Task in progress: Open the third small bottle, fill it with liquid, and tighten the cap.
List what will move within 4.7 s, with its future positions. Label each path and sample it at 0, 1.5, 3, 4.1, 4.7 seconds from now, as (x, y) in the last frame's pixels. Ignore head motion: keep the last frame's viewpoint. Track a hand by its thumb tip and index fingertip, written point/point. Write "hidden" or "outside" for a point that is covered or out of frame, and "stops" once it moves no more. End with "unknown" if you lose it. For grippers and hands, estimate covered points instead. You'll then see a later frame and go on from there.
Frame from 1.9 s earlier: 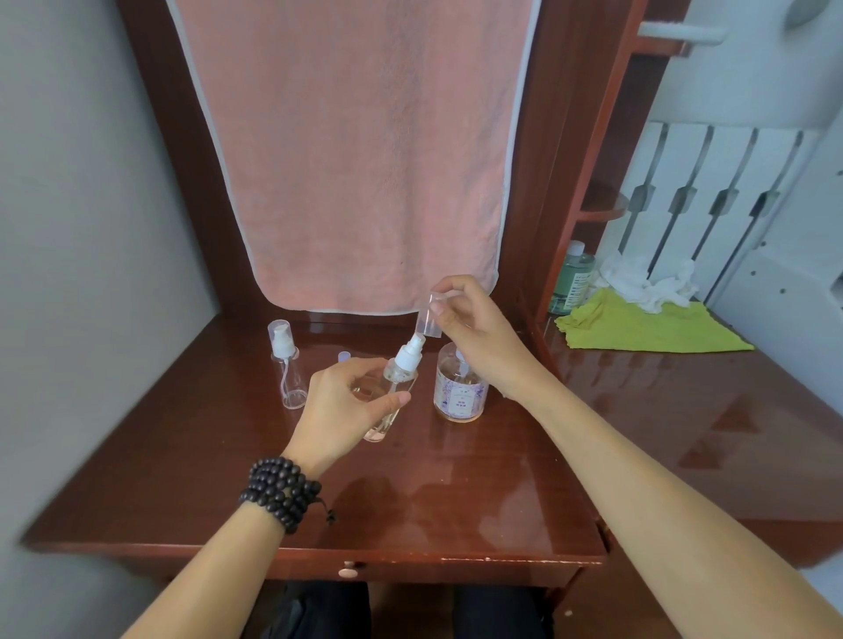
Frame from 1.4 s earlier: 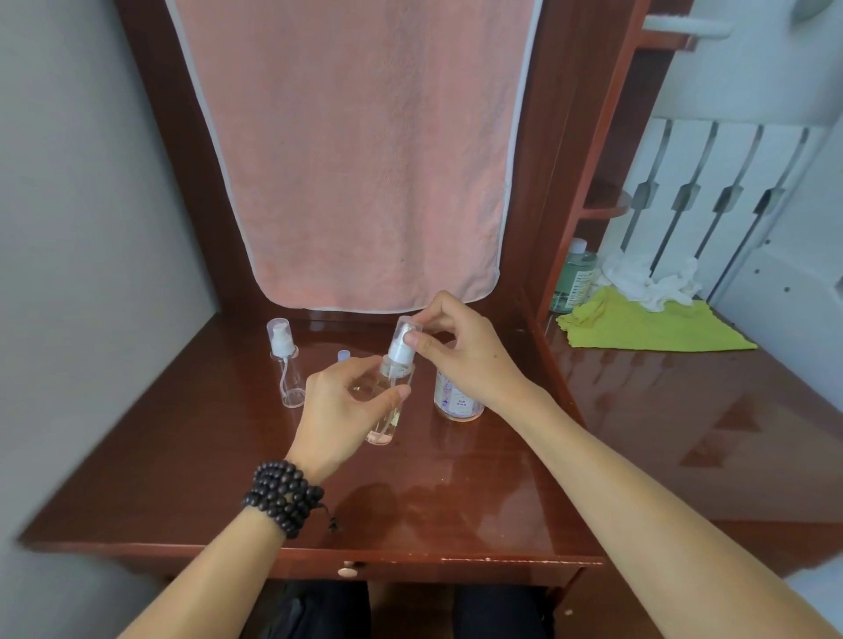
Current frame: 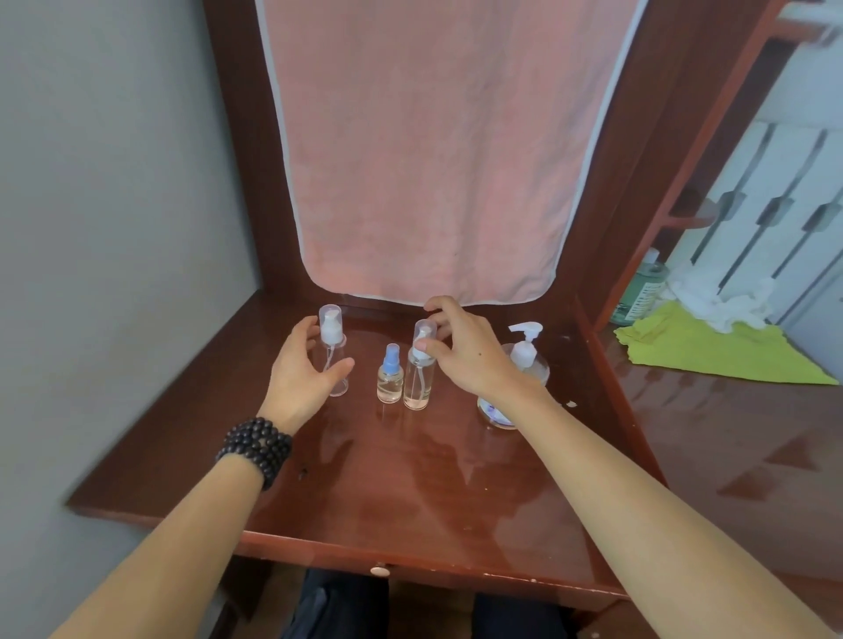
small clear bottle: (336, 362) (436, 389) (454, 390) (423, 395) (420, 397)
clear plastic cap: (331, 323) (480, 452) (475, 466) stops
white pump head with dip tube: (332, 332) (444, 342) (498, 378) (538, 359) (506, 453)
left hand: (351, 362)/(320, 320) (457, 379)/(450, 352) (486, 412)/(485, 378) (443, 377)/(437, 356) (435, 379)/(430, 352)
right hand: (420, 340)/(424, 311) (472, 469)/(471, 446) (489, 394)/(482, 349) (541, 364)/(539, 349) (506, 457)/(498, 446)

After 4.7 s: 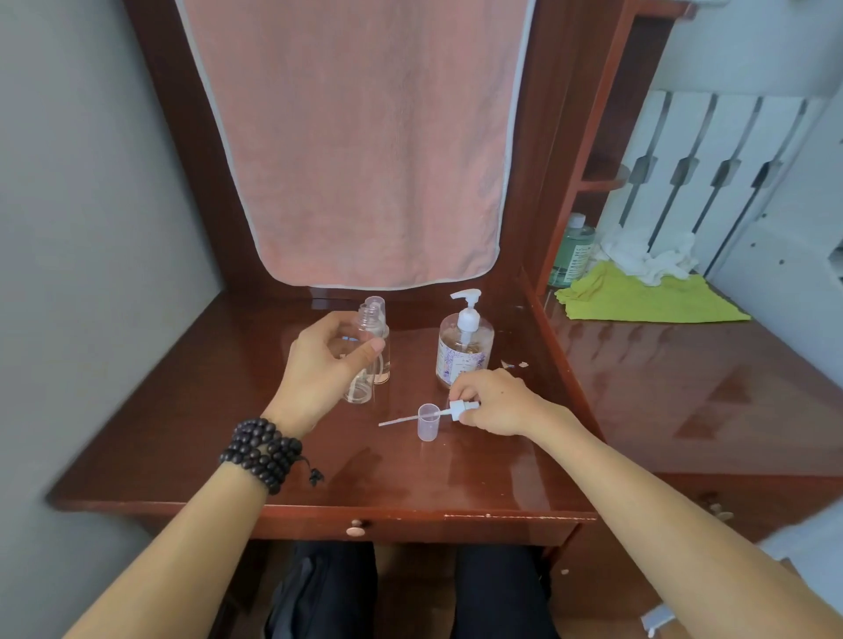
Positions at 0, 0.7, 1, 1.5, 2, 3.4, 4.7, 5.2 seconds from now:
small clear bottle: (364, 360) (398, 353) (425, 337) (435, 313) (437, 316) stops
left hand: (379, 344)/(373, 322) (416, 341)/(409, 324) (443, 327)/(433, 313) (454, 318)/(453, 300) (450, 321)/(452, 311) (447, 320)/(449, 312) (445, 323)/(446, 316) (445, 326)/(446, 320)
right hand: (459, 414)/(451, 405) (470, 385)/(456, 377) (501, 283)/(491, 287) (470, 278)/(468, 284) (474, 284)/(468, 276) (475, 287)/(468, 268) (478, 293)/(474, 277) (478, 289)/(479, 272)

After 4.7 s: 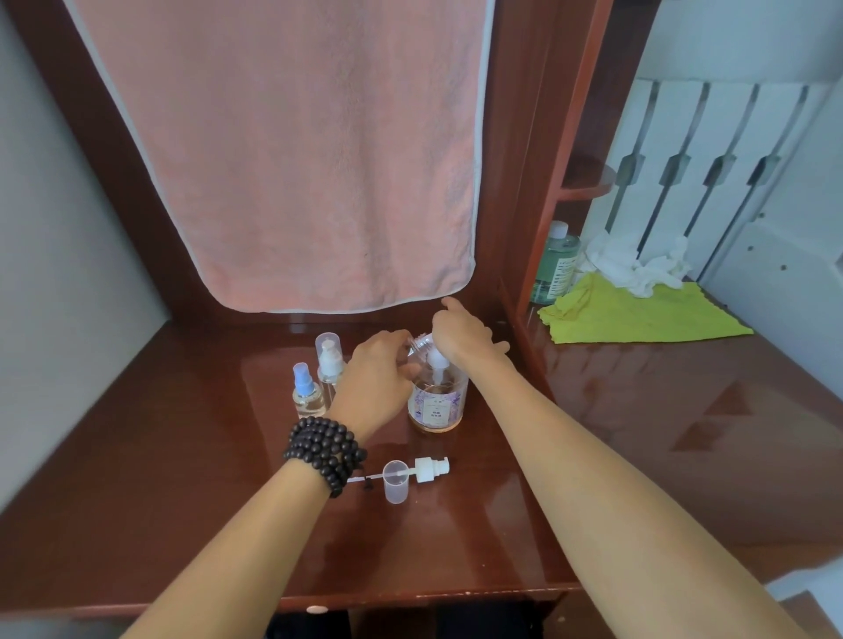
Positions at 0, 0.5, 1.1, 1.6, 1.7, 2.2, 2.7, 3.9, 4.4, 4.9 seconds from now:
right hand: (450, 319)/(447, 298) (450, 315)/(452, 292) (446, 298)/(450, 291) (446, 298)/(445, 297) (449, 311)/(443, 308) (453, 317)/(447, 315) (451, 315)/(445, 317) (445, 307)/(461, 296) (451, 304)/(465, 295) (451, 307)/(462, 301)

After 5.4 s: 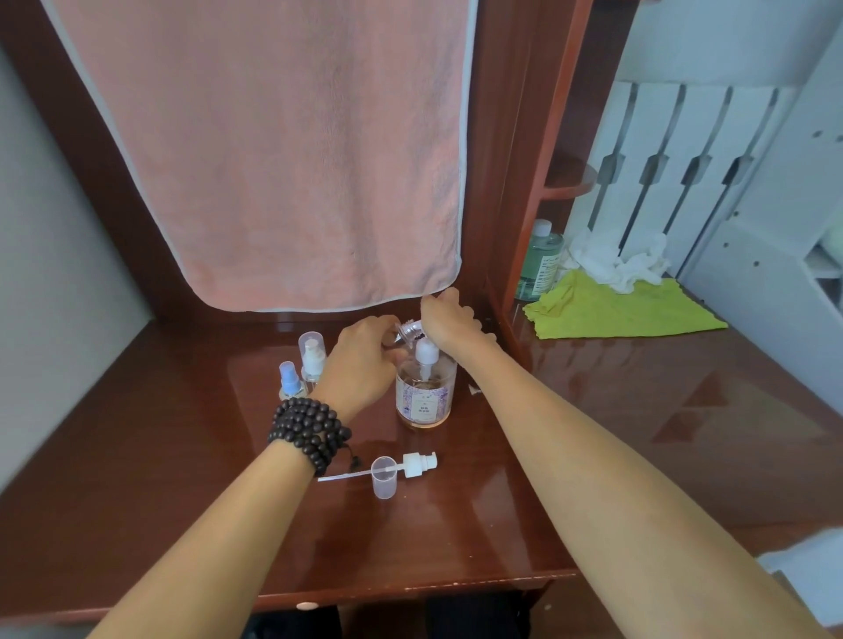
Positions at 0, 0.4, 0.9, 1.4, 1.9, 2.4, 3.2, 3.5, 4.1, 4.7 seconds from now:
right hand: (439, 298)/(448, 299) (432, 286)/(448, 290) (432, 286)/(450, 293) (432, 287)/(447, 295) (433, 294)/(445, 302) (432, 295)/(441, 302) (430, 296)/(440, 298) (426, 324)/(433, 320) (432, 313)/(430, 304) (433, 293)/(435, 281)

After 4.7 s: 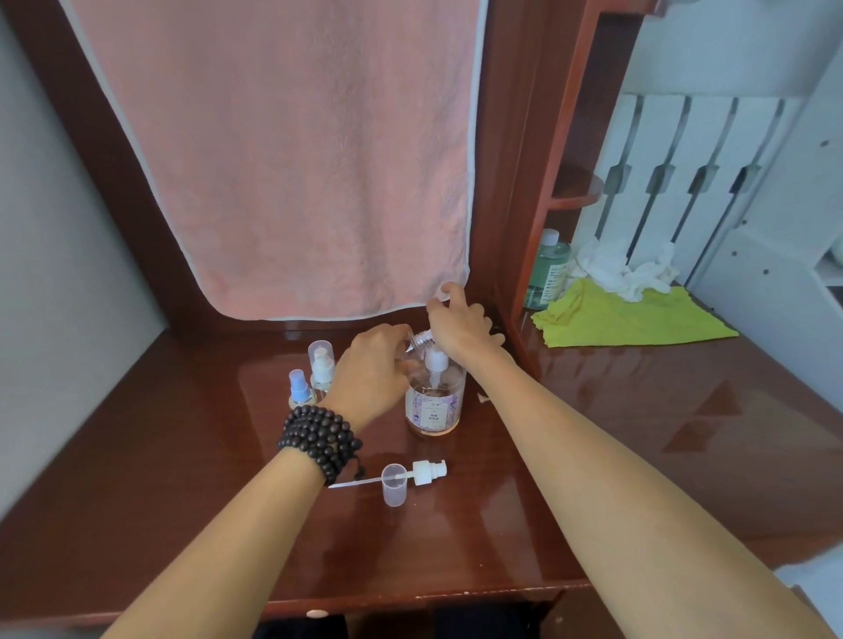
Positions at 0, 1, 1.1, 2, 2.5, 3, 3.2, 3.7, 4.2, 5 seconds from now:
right hand: (442, 301)/(443, 290) (442, 297)/(449, 284) (446, 306)/(449, 289) (438, 298)/(447, 295) (443, 294)/(450, 303) (442, 296)/(447, 300) (444, 315)/(443, 322) (446, 316)/(443, 320) (444, 315)/(442, 321) (446, 316)/(442, 306)

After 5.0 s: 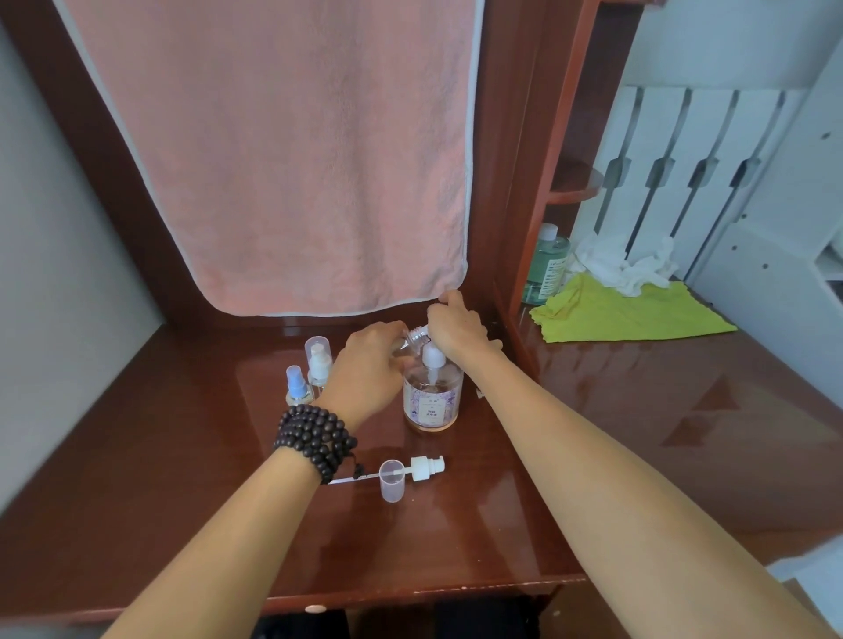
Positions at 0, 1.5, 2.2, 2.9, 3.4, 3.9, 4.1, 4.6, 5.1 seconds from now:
right hand: (444, 312)/(440, 301) (446, 306)/(444, 298) (441, 311)/(440, 303) (438, 294)/(442, 296) (437, 290)/(440, 295) (437, 290)/(441, 298) (440, 306)/(442, 310) stops

